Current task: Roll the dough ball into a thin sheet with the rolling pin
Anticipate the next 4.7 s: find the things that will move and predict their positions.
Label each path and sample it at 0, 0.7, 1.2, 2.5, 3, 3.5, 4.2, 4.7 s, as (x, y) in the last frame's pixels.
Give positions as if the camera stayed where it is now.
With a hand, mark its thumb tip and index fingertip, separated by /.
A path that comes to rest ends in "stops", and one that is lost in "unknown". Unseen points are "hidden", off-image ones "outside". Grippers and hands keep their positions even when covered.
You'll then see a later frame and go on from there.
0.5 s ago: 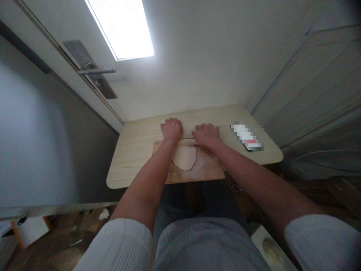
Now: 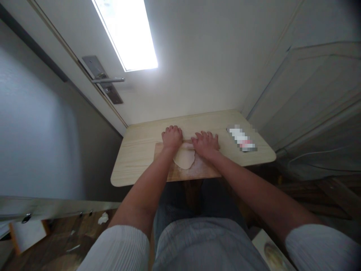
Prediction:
wooden rolling pin: (188, 145) (189, 152) (189, 149) (189, 143) (188, 145) (189, 151) (189, 147) (189, 143)
left hand: (179, 130)/(178, 131) (180, 143)/(178, 143) (182, 141)/(179, 140) (181, 132)/(181, 130) (181, 136)/(181, 135) (184, 146)/(183, 142) (184, 141)/(184, 139) (185, 133)/(186, 131)
right hand: (194, 138)/(196, 135) (194, 152)/(198, 144) (194, 143)/(196, 138) (193, 133)/(195, 132) (193, 137)/(195, 136) (193, 148)/(197, 141) (193, 140)/(194, 137) (193, 133)/(194, 131)

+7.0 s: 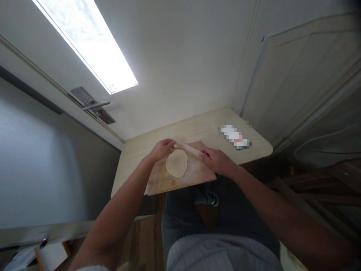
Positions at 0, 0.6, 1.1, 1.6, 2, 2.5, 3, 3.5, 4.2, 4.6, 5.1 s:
wooden rolling pin: (191, 149) (200, 151) (195, 153) (196, 153) (196, 152) (191, 157) (187, 159) (185, 161) (184, 160) (185, 156) (185, 159)
left hand: (175, 142)/(176, 146) (179, 153)/(182, 149) (172, 153)/(170, 155) (176, 154)/(174, 156) (171, 161)/(166, 152) (170, 172)/(168, 165) (172, 179)/(169, 168) (174, 167)/(173, 156) (177, 167)/(173, 154) (178, 158)/(174, 150) (175, 165)/(174, 157)
right hand: (200, 154)/(200, 156) (208, 158)/(206, 159) (202, 157)/(202, 158) (201, 158)/(202, 158) (201, 157)/(203, 156) (196, 165)/(197, 160) (195, 166)/(194, 161) (193, 166)/(193, 159) (190, 155)/(193, 147) (191, 146)/(194, 140) (193, 154)/(194, 148)

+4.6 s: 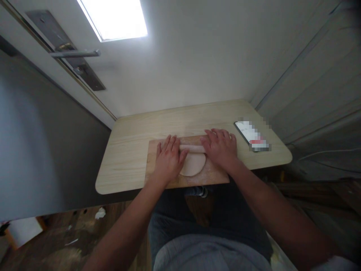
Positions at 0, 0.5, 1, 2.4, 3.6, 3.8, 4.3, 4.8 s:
wooden rolling pin: (194, 149) (194, 153) (197, 155) (196, 150) (197, 155) (197, 156) (197, 154) (196, 151)
left hand: (186, 151)/(181, 139) (184, 159)/(181, 149) (185, 146)/(183, 136) (183, 133)/(183, 131) (188, 145)/(188, 139) (189, 145)/(188, 140) (187, 140)/(186, 136) (187, 136)/(184, 137)
right hand: (204, 139)/(207, 131) (206, 149)/(206, 142) (211, 149)/(209, 141) (207, 135)/(206, 127) (209, 148)/(209, 138) (209, 149)/(209, 139) (208, 142)/(208, 133) (206, 139)/(208, 130)

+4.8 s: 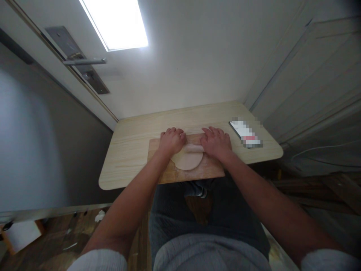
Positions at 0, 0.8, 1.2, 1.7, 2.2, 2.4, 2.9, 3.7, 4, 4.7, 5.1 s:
wooden rolling pin: (193, 148) (193, 146) (193, 146) (192, 144) (192, 142) (193, 142) (194, 147) (193, 146) (191, 143) (190, 140) (190, 140)
left hand: (184, 134)/(182, 136) (184, 130)/(181, 135) (184, 128)/(181, 134) (183, 123)/(181, 128) (183, 120)/(180, 123) (183, 122)/(180, 125) (185, 135)/(183, 133) (184, 137)/(183, 134) (180, 130)/(178, 131) (177, 123)/(175, 126) (176, 122)/(174, 125)
right hand: (203, 137)/(204, 129) (203, 134)/(204, 127) (202, 133)/(204, 126) (201, 130)/(204, 125) (202, 128)/(206, 123) (203, 128)/(206, 124) (206, 134)/(206, 130) (201, 133)/(202, 128) (199, 129)/(200, 125) (199, 124)/(201, 122) (198, 123)/(202, 122)

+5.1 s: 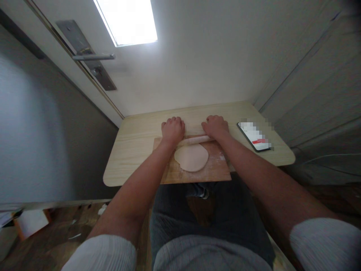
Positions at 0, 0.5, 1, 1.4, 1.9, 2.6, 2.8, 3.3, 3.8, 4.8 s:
wooden rolling pin: (195, 140) (195, 140) (197, 142) (198, 144) (199, 146) (201, 150) (202, 150) (202, 150) (201, 149) (200, 144)
left hand: (182, 121)/(180, 124) (182, 121)/(180, 124) (186, 126)/(184, 129) (189, 132)/(187, 132) (191, 137)/(189, 135) (194, 143)/(190, 137) (194, 146)/(191, 139) (195, 146)/(191, 141) (194, 142)/(190, 138) (191, 134)/(187, 136)
right hand: (204, 123)/(209, 122) (204, 123)/(208, 122) (206, 126)/(209, 125) (206, 129)/(209, 126) (210, 133)/(211, 130) (213, 140)/(214, 134) (214, 142)/(214, 136) (214, 141)/(214, 136) (213, 139)/(213, 133) (210, 135)/(210, 130)

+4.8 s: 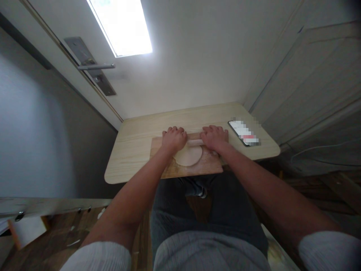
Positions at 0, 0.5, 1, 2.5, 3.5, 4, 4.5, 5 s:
wooden rolling pin: (194, 142) (193, 141) (193, 140) (195, 143) (197, 152) (195, 146) (192, 141) (193, 142)
left hand: (185, 133)/(183, 135) (184, 129)/(182, 132) (184, 128)/(182, 131) (188, 135)/(185, 135) (191, 152)/(186, 140) (188, 140)/(187, 135) (185, 133)/(185, 128) (186, 134)/(185, 129)
right hand: (203, 133)/(204, 129) (202, 130)/(203, 127) (201, 129)/(203, 125) (204, 134)/(205, 132) (206, 150)/(210, 140) (203, 138)/(205, 131) (199, 131)/(201, 124) (201, 132)/(201, 127)

